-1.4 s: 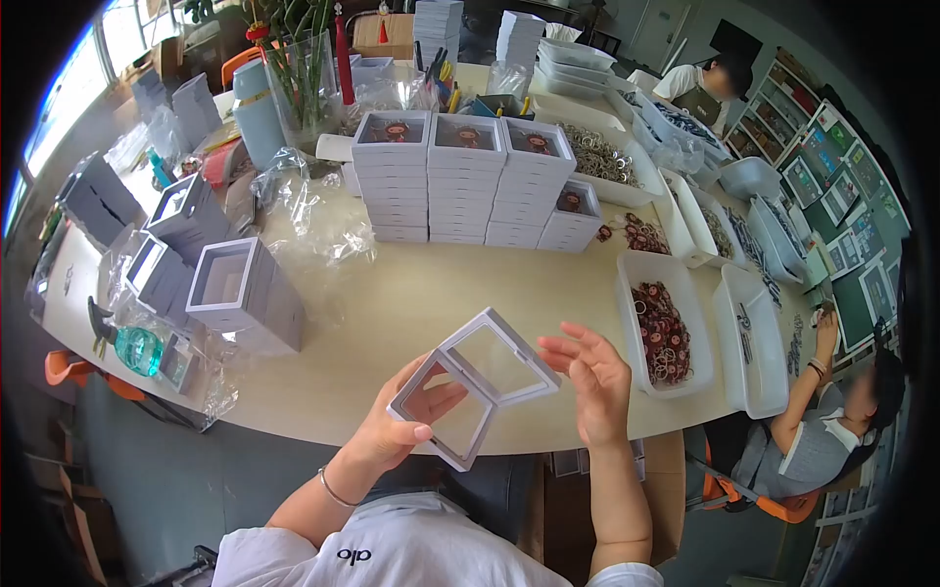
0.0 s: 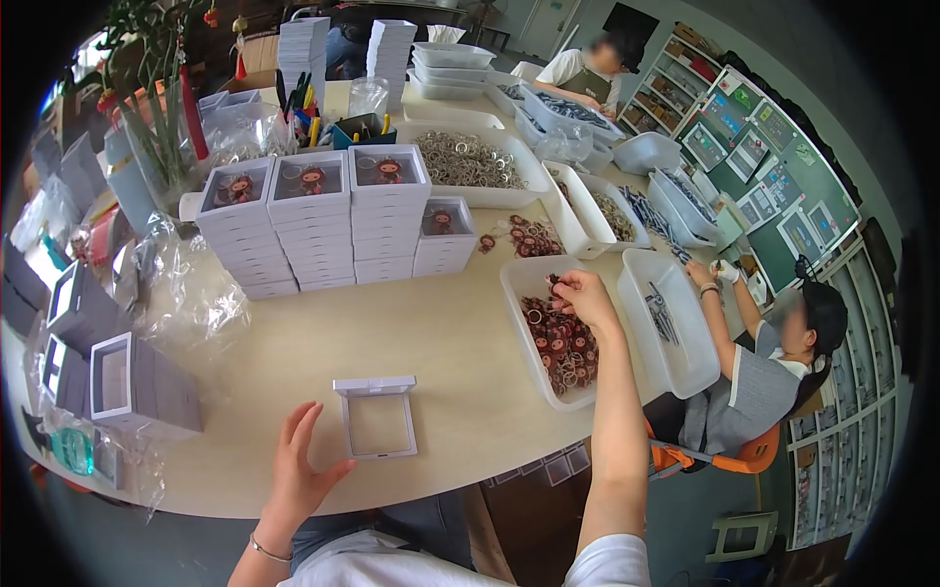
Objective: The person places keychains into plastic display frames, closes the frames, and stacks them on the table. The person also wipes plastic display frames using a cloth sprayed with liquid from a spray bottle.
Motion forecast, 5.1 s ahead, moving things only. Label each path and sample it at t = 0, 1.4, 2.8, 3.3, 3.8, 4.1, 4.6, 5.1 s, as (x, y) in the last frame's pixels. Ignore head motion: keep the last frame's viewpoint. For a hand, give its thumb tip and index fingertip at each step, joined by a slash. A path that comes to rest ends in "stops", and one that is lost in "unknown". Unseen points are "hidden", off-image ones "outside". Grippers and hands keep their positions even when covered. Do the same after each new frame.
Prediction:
red cartoon figure keychain: (555, 283) (396, 469) (392, 406) (380, 417) stops
left hand: (352, 466)/(322, 408) (352, 470)/(363, 463) (351, 404)/(344, 405) (351, 403)/(344, 402) (351, 406)/(341, 403) (348, 454)/(333, 418) (351, 462)/(338, 421) (351, 463)/(339, 422)
right hand: (553, 290)/(555, 288) (424, 466)/(421, 460) (412, 412)/(412, 402) (390, 443)/(382, 430) (390, 447)/(384, 434) (378, 442)/(394, 414) (377, 442)/(392, 403) (378, 441)/(393, 418)

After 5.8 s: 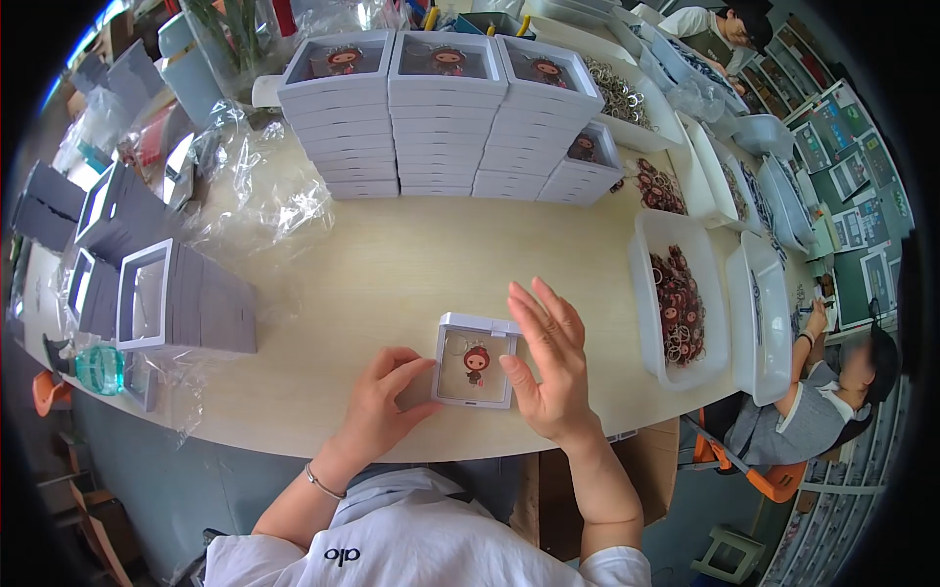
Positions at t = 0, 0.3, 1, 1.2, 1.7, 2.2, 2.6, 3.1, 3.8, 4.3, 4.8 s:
white plastic display frame: (476, 362) (479, 362) (491, 348) (640, 182) (592, 136) stops
red cartoon figure keychain: (474, 362) (474, 362) (500, 349) (655, 183) (593, 135) stops
white plastic display frame: (145, 295) (145, 295) (145, 295) (145, 295) (145, 295) (145, 295) (276, 362) (424, 442) (426, 461) (452, 460) (442, 458)
left hand: (435, 409)/(434, 363) (439, 411)/(427, 351) (435, 400)/(417, 353) (436, 394)/(421, 354) (433, 391)/(422, 357) (179, 329)/(90, 352) (315, 422)/(253, 457) (420, 547)/(337, 555) (439, 555)/(425, 393) (458, 533)/(439, 404) (441, 515)/(432, 394)
right hand: (502, 354)/(512, 303) (483, 419)/(479, 385) (499, 392)/(516, 292) (638, 233)/(678, 141) (601, 179)/(592, 100) (645, 180)/(672, 114) (416, 449)/(417, 328) (435, 495)/(424, 351) (433, 516)/(444, 433) (469, 520)/(460, 414) (471, 510)/(459, 395)

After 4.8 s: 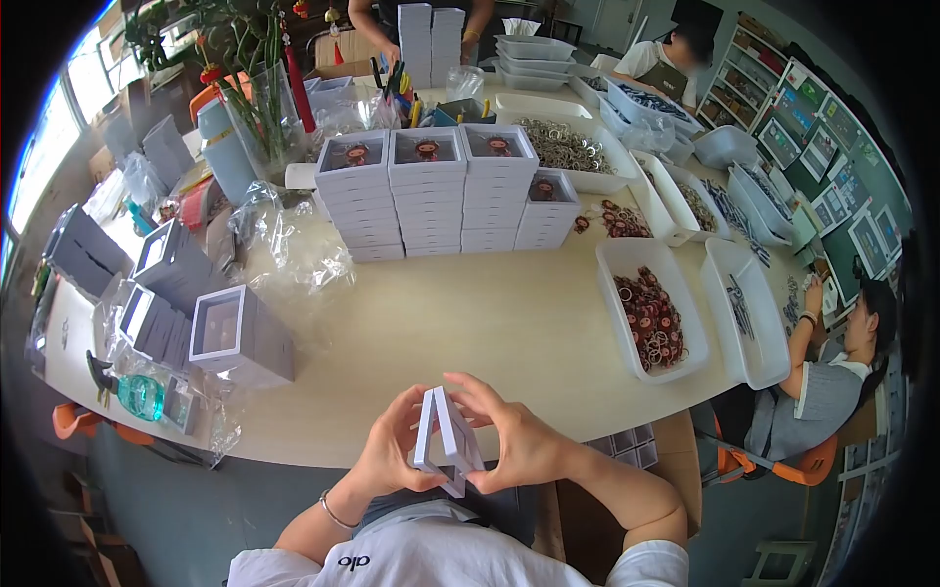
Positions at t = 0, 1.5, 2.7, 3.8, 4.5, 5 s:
white plastic display frame: (446, 439) (469, 370) stops
red cartoon figure keychain: hidden (632, 281) (459, 409) (478, 370) (482, 370) (476, 362)
left hand: (446, 482)/(435, 388) (430, 420)/(412, 369) (421, 374)/(431, 375) (440, 365)/(430, 362) stops
right hand: (470, 474)/(451, 372) (634, 280)/(636, 280) (470, 437)/(471, 422) (483, 396)/(488, 379) (485, 397)/(491, 381) (478, 387)/(483, 370)

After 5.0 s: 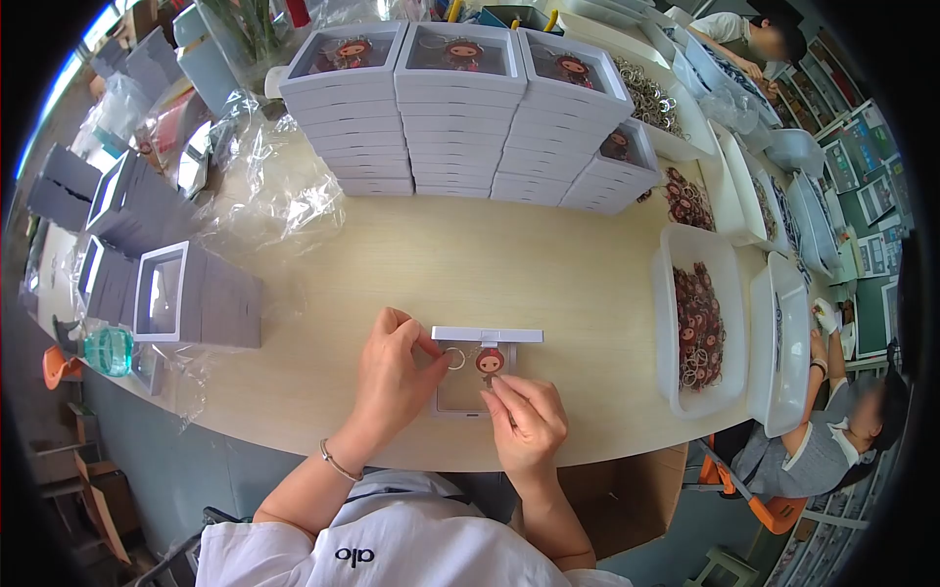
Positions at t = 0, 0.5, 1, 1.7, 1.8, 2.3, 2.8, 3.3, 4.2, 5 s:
white plastic display frame: (477, 371) (477, 371) (477, 371) (477, 371) (477, 371) (477, 371) (476, 375) (471, 378) (635, 135) (635, 135)
red cartoon figure keychain: (488, 362) (474, 372) (474, 372) (474, 373) (474, 373) (475, 373) (475, 373) (473, 377) (628, 135) (628, 135)
white plastic display frame: (160, 292) (160, 292) (160, 292) (160, 292) (160, 292) (160, 292) (160, 292) (160, 292) (160, 292) (418, 405)
left hand: (444, 360)/(428, 355) (444, 360)/(431, 353) (440, 365)/(427, 352) (430, 418)/(427, 373) (431, 417)/(427, 373) (428, 419)/(424, 369) (430, 424)/(423, 341) (436, 434)/(406, 347) (245, 368)/(147, 366) (383, 490)/(402, 519)
right hand: (485, 395)/(495, 381) (473, 407)/(481, 392) (469, 411)/(486, 382) (465, 408)/(488, 362) (464, 407)/(489, 362) (552, 383)/(586, 338) (479, 453)/(476, 419) (470, 430)/(474, 338) (651, 178)/(661, 74) (422, 495)/(427, 365)

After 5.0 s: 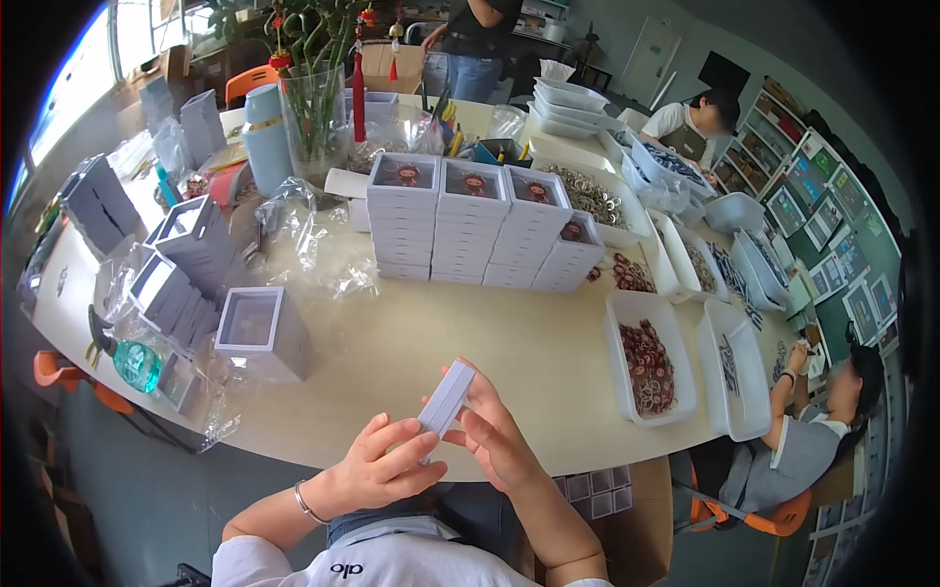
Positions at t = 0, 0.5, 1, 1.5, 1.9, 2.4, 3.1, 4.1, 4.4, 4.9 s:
white plastic display frame: (445, 405) (449, 431) (455, 438) (455, 440) (462, 438) (473, 400) stops
red cartoon figure keychain: hidden hidden hidden hidden hidden hidden hidden (485, 421) (491, 421) (503, 434)
left hand: (424, 458)/(443, 468) (446, 481)/(462, 416) (457, 482)/(476, 419) (470, 483)/(453, 372) (444, 458)/(444, 377) (462, 455)/(443, 372) (450, 438)/(422, 363) (445, 422)/(464, 428) (447, 412)/(455, 407) (461, 439)/(468, 441)
right hand: (471, 408)/(458, 364) (455, 447)/(473, 381) (463, 446)/(480, 378) (458, 478)/(491, 382) (522, 430)/(492, 383) (522, 359)/(515, 359) (647, 321)/(649, 319) (518, 412)/(512, 402) (518, 420)/(516, 413) (533, 428)/(533, 422)

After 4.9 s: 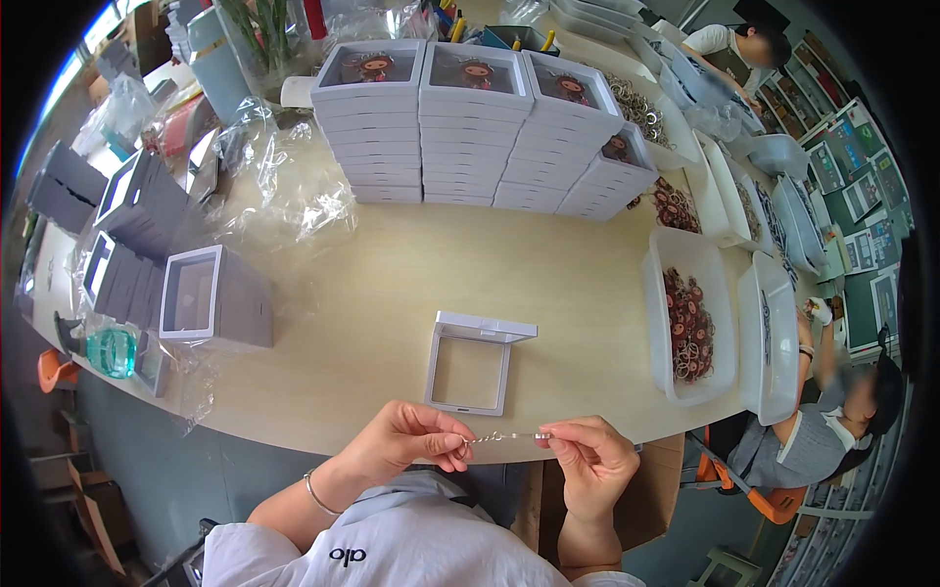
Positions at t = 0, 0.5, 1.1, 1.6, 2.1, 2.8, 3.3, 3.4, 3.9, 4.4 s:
red cartoon figure keychain: (511, 437) (491, 378) (490, 368) (475, 364) (466, 369) stops
left hand: (456, 437)/(466, 438) (439, 354)/(429, 358) (443, 351)/(431, 348) (441, 349)/(430, 343) (441, 349)/(428, 348) (443, 349)/(428, 347) (420, 407)/(406, 306) (422, 410)/(413, 302) (423, 410)/(423, 305) (426, 421)/(427, 310)
right hand: (550, 436)/(551, 429) (519, 396)/(523, 387) (509, 390)/(511, 377) (483, 396)/(479, 381) (464, 405)/(472, 383) (458, 398)/(477, 373) (528, 385)/(559, 355) (544, 376)/(568, 347) (515, 351)/(528, 303) (458, 446)/(461, 413)

